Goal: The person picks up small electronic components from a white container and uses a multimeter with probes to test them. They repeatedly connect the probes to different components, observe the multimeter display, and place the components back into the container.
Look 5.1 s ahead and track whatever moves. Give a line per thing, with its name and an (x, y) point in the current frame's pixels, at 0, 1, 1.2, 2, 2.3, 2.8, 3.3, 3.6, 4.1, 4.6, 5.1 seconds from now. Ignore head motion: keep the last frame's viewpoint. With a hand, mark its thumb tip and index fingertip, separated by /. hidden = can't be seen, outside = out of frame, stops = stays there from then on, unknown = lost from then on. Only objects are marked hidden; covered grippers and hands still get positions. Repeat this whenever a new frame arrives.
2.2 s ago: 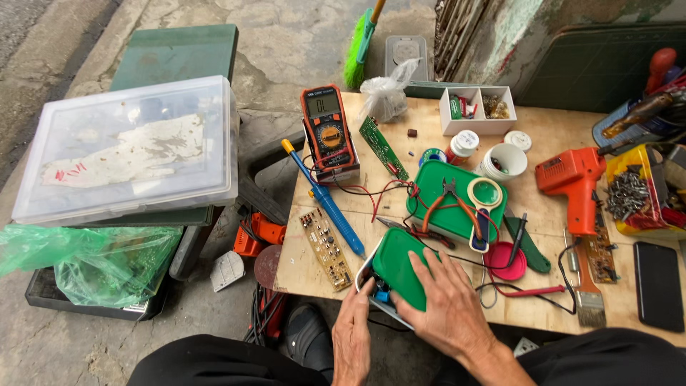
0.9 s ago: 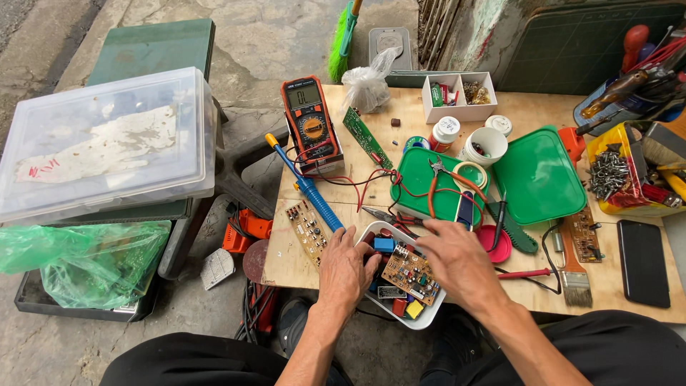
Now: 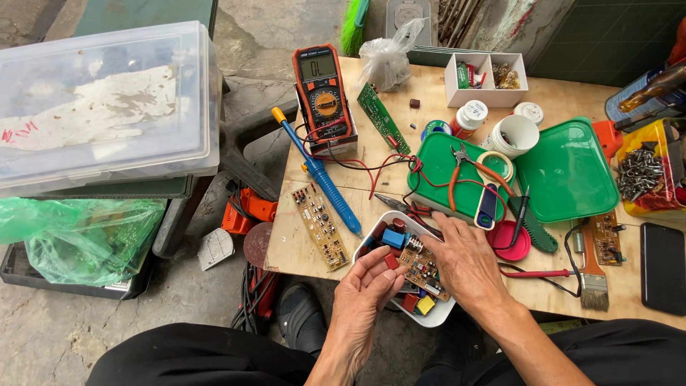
small brown circuit board with green underside: (424, 268) (426, 266) (427, 273) (418, 289) stops
small red capacitor: (391, 262) (398, 264) (419, 287) hidden hidden hidden hidden hidden hidden hidden hidden
reddish-brown film capacitor: hidden hidden hidden (396, 268) (424, 247) (416, 257) stops
left hand: (395, 271)/(389, 250) (405, 275)/(398, 260) (424, 300)/(418, 280) (400, 277)/(395, 261) (400, 263)/(395, 235) (406, 263)/(411, 252) (409, 268)/(408, 255) stops
right hand: (442, 252)/(422, 237) (433, 241)/(419, 236) (436, 253)/(417, 231) (426, 246)/(422, 239) (431, 256)/(421, 251) (420, 250)/(407, 259) (422, 246)/(411, 251) stops

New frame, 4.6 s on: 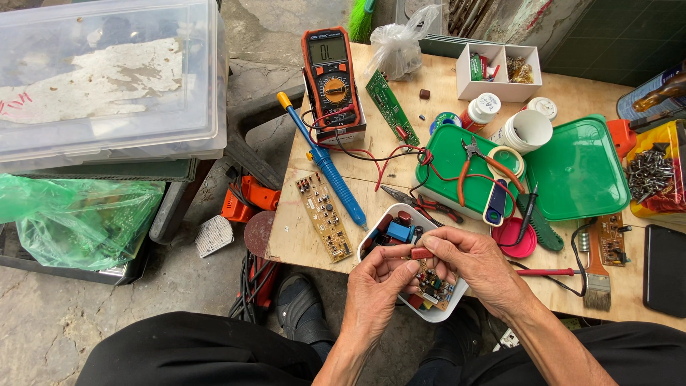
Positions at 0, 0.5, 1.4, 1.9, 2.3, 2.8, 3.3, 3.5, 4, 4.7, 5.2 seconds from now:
small brown circuit board with green underside: (433, 284) (433, 284) (433, 284) (433, 284) (433, 284) (433, 284) (433, 284) (433, 284) (433, 284) (433, 284) (449, 278)
reddish-brown film capacitor: (422, 253) (423, 254) (425, 263) (410, 258) (412, 255) (411, 254) (410, 254) (410, 254) (409, 254) (425, 246) (480, 257)
left hand: (416, 264)/(416, 252) (415, 265)/(416, 252) (419, 265)/(418, 261) (402, 259)/(404, 253) (404, 260)/(409, 245) (402, 261)/(406, 245) (403, 263)/(403, 239) (401, 261)/(402, 239) (403, 262)/(403, 239) (391, 254)/(394, 235) (429, 287)/(431, 258)
right hand: (428, 241)/(417, 245) (428, 241)/(416, 247) (423, 250)/(419, 261) (421, 263)/(411, 253) (426, 260)/(416, 248) (425, 262)/(415, 249) (424, 263)/(415, 248) (425, 264)/(415, 249) (424, 265)/(414, 249) (440, 254)/(431, 242) (489, 268)/(486, 254)

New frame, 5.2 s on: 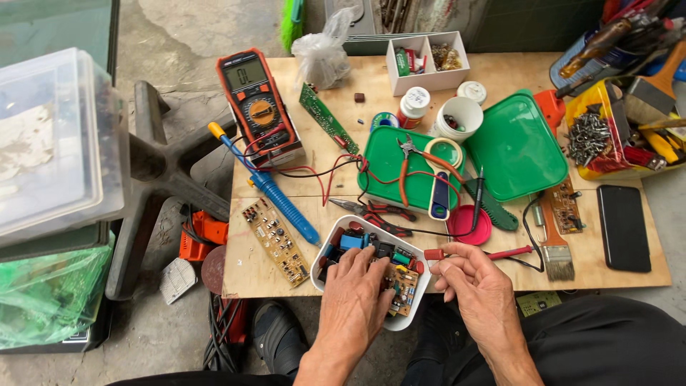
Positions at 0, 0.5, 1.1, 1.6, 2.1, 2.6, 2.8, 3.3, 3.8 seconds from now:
small brown circuit board with green underside: (398, 287) (385, 278) (379, 282) (390, 279) (390, 279) (390, 279) (390, 279) (390, 279) (380, 275)
reddish-brown film capacitor: (434, 254) (436, 255) (443, 255) (425, 260) (420, 263) (435, 256) (435, 260) (435, 277) hidden
bright red film capacitor: hidden hidden hidden (375, 267) (366, 264) (364, 268) (369, 269) (344, 264) (323, 259)
left hand: (390, 295)/(387, 265) (346, 260)/(355, 241) (416, 270)/(412, 263) (369, 266)/(372, 262) (367, 275)/(368, 256) (362, 274)/(367, 254) (365, 275)/(367, 258) (337, 270)/(335, 251) (318, 267)/(317, 248)
right hand: (443, 264)/(441, 249) (447, 267)/(443, 251) (446, 263)/(444, 249) (432, 267)/(426, 254) (431, 269)/(423, 255) (447, 262)/(441, 247) (445, 262)/(440, 251) (454, 255)/(438, 262) (378, 298)/(385, 250)

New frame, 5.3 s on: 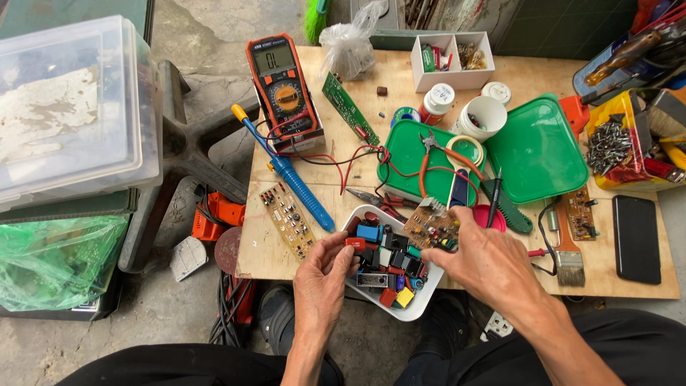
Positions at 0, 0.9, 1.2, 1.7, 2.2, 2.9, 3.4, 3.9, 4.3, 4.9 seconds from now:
bright red film capacitor: (355, 243) (348, 242) (328, 240) (332, 245) (330, 246) (359, 251) (356, 247) stops
left hand: (350, 250)/(349, 235) (340, 246)/(338, 230) (317, 242)/(317, 229) (321, 247)/(321, 233) (319, 246)/(321, 235) (357, 262)/(354, 234) (385, 278)/(383, 245) (379, 272)/(382, 251) stops
right hand: (424, 257)/(456, 213) (401, 280)/(403, 281) (402, 282)/(396, 281) (377, 276)/(383, 276) (358, 267)/(357, 264) (393, 258)/(385, 262) (392, 259)/(386, 264) (396, 257)/(382, 260) stops

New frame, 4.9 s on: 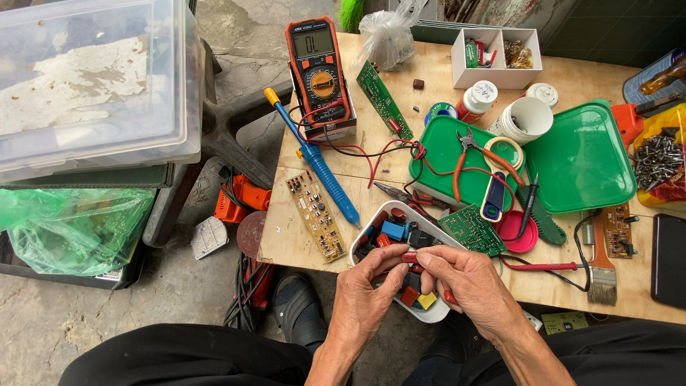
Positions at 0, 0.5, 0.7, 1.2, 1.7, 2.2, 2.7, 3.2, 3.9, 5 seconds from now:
left hand: (405, 269)/(410, 249) (404, 269)/(410, 251) (404, 269)/(409, 250) (403, 268)/(408, 251) (403, 268)/(408, 251) (404, 267)/(407, 250) (402, 267)/(407, 249) (403, 268)/(409, 249) (404, 268)/(406, 253) (351, 211)/(348, 212)
right hand: (422, 256)/(406, 258) (422, 256)/(407, 257) (422, 256)/(406, 258) (420, 255)/(404, 259) (421, 255)/(405, 259) (421, 255)/(405, 258) (420, 254)/(403, 257) (422, 255)/(405, 258) (409, 253)/(401, 270) (369, 181)/(379, 147)

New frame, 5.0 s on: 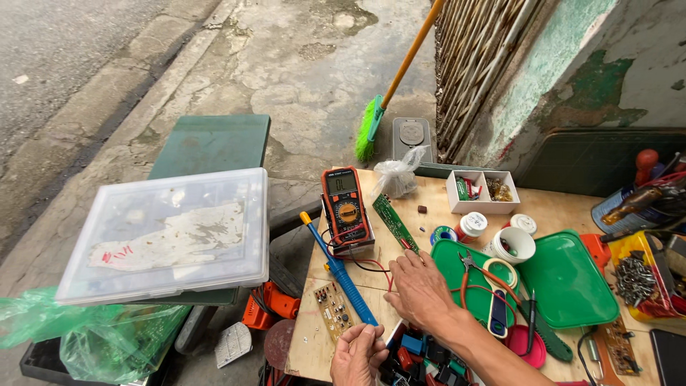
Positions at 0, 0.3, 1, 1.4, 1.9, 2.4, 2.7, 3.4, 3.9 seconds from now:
left hand: (369, 325)/(366, 326) (352, 312)/(362, 311) (348, 351)/(354, 342) (352, 368)/(357, 361) (359, 369)/(360, 357) (404, 371)/(409, 353) (402, 370)/(401, 351) (404, 375)/(403, 354) (405, 375)/(404, 357)
right hand: (384, 296)/(392, 265) (403, 280)/(409, 280) (398, 369)/(396, 341) (389, 362)/(390, 354) (392, 355)/(392, 349) (419, 375)/(414, 353) (416, 385)/(408, 355) (422, 376)/(411, 356) (423, 375)/(412, 356)

